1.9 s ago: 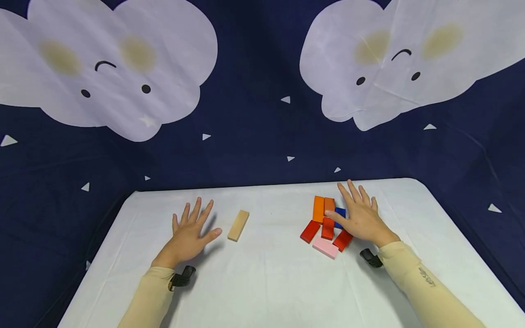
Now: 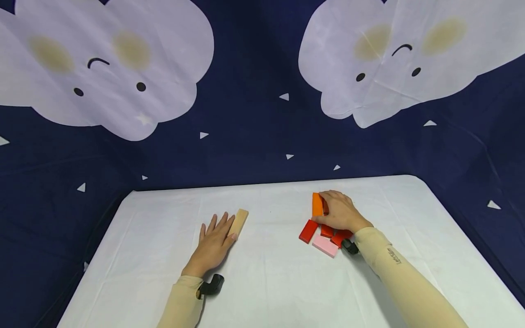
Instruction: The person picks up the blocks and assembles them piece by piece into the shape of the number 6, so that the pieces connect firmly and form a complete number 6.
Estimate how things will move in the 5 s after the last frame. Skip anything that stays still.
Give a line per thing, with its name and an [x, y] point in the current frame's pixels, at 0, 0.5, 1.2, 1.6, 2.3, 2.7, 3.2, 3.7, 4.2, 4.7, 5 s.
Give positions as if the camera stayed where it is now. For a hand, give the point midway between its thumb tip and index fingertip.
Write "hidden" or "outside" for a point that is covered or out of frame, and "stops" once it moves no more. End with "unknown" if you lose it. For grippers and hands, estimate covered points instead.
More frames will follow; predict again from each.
long bright orange block: [317, 205] [317, 205] [313, 201] [302, 198] [284, 198] [276, 197] [266, 197] [259, 199] [254, 197] stops
right hand: [317, 205] [317, 205] [313, 201] [303, 199] [283, 198] [275, 198] [266, 198] [258, 199] [254, 198] stops

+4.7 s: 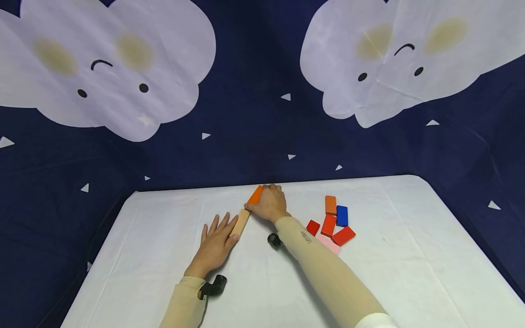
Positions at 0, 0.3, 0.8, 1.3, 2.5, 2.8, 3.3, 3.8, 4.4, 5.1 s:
red block: [313, 228] [313, 228] [313, 228] [313, 228] [313, 228] [313, 228] [313, 228] [313, 228] [308, 232] [299, 233]
right hand: [255, 197] [255, 199] [259, 195] [260, 196] [265, 192] [280, 190] [309, 205] [311, 230] [311, 233] [305, 233]

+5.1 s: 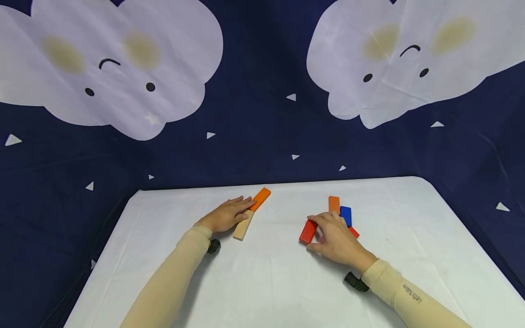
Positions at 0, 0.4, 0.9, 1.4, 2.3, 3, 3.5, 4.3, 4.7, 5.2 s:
red block: [308, 231] [300, 235] [287, 237] [273, 239] [251, 250] [240, 250] stops
right hand: [309, 233] [300, 236] [287, 238] [273, 240] [251, 250] [239, 251] stops

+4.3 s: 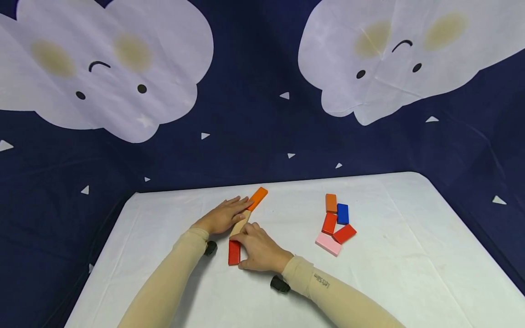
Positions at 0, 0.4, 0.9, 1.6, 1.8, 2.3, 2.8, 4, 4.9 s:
pink block: [328, 244] [328, 244] [328, 244] [328, 244] [328, 244] [328, 244] [328, 244] [328, 244] [313, 249]
right hand: [234, 254] [236, 252] [234, 253] [249, 244] [264, 239] [294, 235] [314, 241] [327, 246] [311, 252]

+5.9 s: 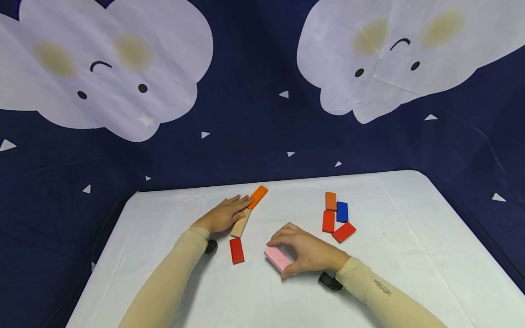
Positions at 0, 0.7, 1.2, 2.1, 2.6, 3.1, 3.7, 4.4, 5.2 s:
pink block: [278, 260] [258, 267] [251, 273] stops
right hand: [275, 262] [255, 269] [248, 278] [254, 274] [256, 273] [260, 269] [260, 273] [258, 275] [304, 245]

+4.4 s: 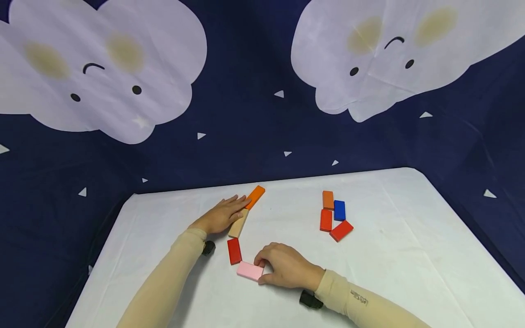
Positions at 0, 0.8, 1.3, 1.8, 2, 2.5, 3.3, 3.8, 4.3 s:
red block: [341, 231] [341, 231] [341, 231] [341, 231] [341, 231] [341, 230] [341, 229] [340, 227] [328, 229]
right hand: [256, 275] [302, 245] [335, 232] [347, 226] [348, 226] [343, 231] [342, 232] [341, 228] [329, 231]

